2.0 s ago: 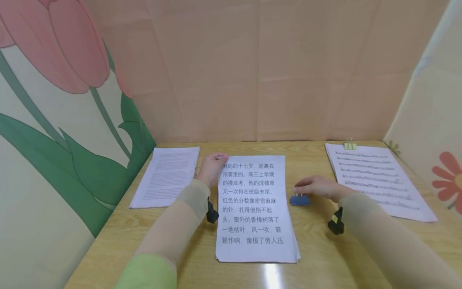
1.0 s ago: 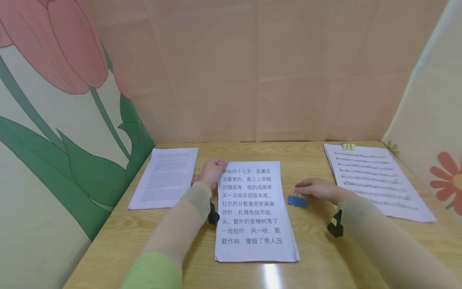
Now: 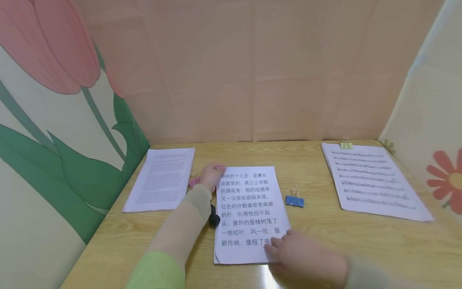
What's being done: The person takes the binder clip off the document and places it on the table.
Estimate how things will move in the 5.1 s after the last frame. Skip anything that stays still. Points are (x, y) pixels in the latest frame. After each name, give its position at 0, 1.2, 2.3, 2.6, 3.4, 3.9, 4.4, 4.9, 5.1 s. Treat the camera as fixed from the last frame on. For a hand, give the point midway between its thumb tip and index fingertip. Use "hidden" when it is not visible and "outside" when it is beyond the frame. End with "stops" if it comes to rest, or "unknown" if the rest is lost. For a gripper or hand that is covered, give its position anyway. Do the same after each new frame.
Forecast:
paper stack with large Chinese text: (250, 210) (251, 206) (242, 179) (241, 176) (238, 171) stops
blue binder clip: (295, 201) (295, 201) (295, 201) (295, 201) (295, 201) (295, 200) (280, 193) stops
left hand: (234, 167) (233, 186) (249, 211) (247, 206) (244, 196) stops
right hand: (279, 263) (277, 255) (263, 216) (260, 212) (258, 200) (302, 194) (289, 186) (288, 176) unknown

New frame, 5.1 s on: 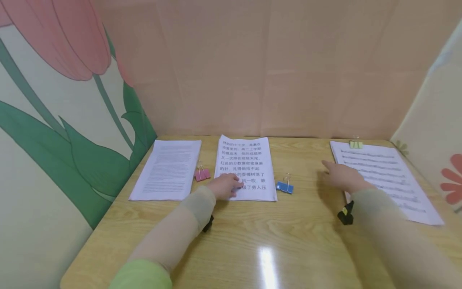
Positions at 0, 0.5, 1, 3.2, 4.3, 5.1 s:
sheet music stack: (381, 179) (369, 180) (359, 180) hidden (339, 211) (331, 208)
yellow-green binder clip: (356, 145) (351, 147) (347, 149) hidden (339, 166) (328, 156)

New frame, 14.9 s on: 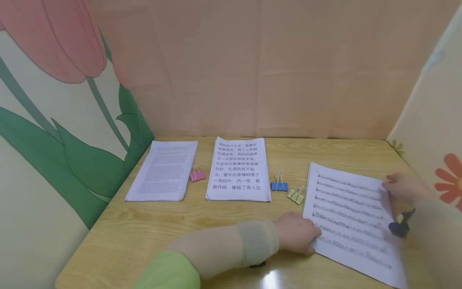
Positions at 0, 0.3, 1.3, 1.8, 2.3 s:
sheet music stack: (350, 217) (350, 217) (348, 213) (349, 195) (348, 181)
left hand: (324, 250) (325, 249) (328, 247) (338, 231) (337, 224)

